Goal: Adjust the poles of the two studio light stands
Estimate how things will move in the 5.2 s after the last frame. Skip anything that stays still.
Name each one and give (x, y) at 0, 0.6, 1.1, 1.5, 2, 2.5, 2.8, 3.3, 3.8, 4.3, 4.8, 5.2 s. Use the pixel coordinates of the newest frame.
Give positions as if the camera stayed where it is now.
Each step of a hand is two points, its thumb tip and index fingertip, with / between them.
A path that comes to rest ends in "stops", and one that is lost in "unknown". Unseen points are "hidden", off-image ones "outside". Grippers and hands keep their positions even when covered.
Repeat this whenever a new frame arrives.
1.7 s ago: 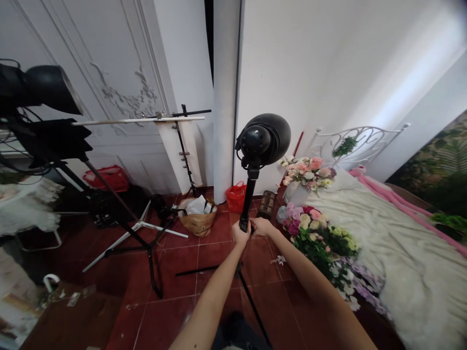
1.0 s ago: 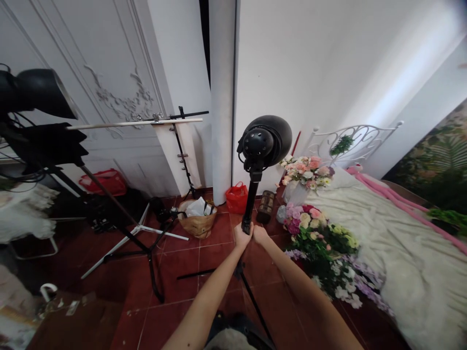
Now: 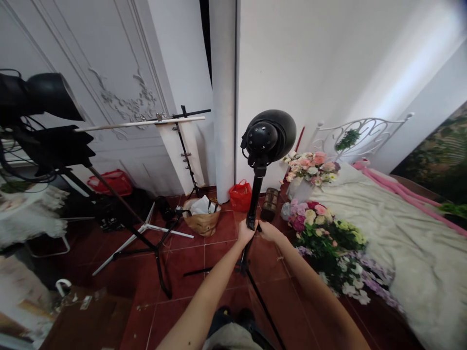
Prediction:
light stand with round black lamp head: (255, 194) (256, 194) (256, 193) (259, 192) (265, 171) stops
right hand: (261, 232)/(257, 226) (259, 244)/(259, 230) (244, 216)/(249, 209) (245, 213)/(250, 208) (246, 189)/(252, 183) (246, 194)/(259, 178) (263, 236)/(263, 223) (259, 229)/(255, 222) (259, 222)/(262, 224) (258, 224)/(255, 226) (260, 229)/(256, 223) (261, 228)/(257, 223)

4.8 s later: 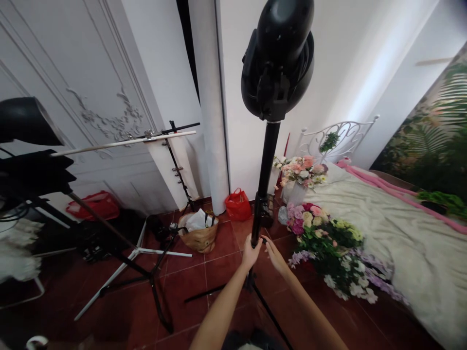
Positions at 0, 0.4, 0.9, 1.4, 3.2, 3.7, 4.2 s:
right hand: (267, 243)/(262, 236) (268, 242)/(262, 236) (266, 238)/(263, 241) (263, 233)/(266, 245) unknown

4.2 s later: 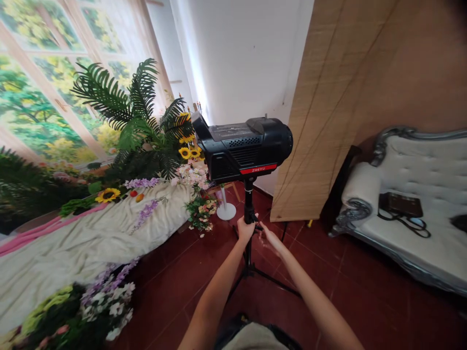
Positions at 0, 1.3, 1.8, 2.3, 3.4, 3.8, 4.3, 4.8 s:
light stand with black and red ZHEYU lamp: (249, 202) (250, 202) (250, 201) (248, 200) (251, 173) stops
right hand: (260, 222)/(259, 234) (253, 226)/(257, 221) (238, 203)/(245, 192) (239, 212)/(243, 210) (241, 191)/(245, 185) (257, 234)/(255, 226) (260, 227)/(259, 235) (258, 233)/(258, 224)

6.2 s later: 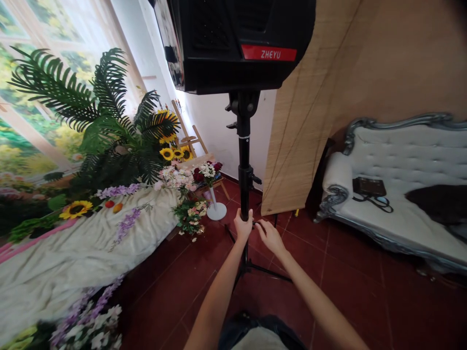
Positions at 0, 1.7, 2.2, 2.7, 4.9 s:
left hand: (252, 212)/(249, 213) outside unknown
right hand: (258, 226)/(256, 225) (265, 229)/(261, 234) (265, 233)/(264, 236) unknown

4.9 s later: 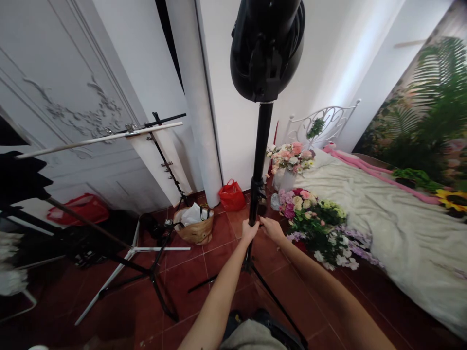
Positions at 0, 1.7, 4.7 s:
light stand with round black lamp head: (258, 172) (256, 174) (264, 159)
right hand: (264, 226)/(260, 221) (259, 232)/(256, 219) (248, 184)/(250, 185)

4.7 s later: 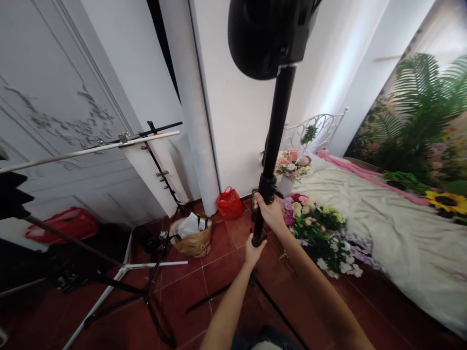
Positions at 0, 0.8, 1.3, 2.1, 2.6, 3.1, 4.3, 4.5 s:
light stand with round black lamp head: (269, 170) (263, 208) (261, 206) stops
right hand: (256, 198)/(257, 199) (251, 235)/(256, 227) (257, 243)/(259, 233) (268, 249)/(265, 235) (268, 233)/(262, 231) (261, 228)/(262, 239) unknown

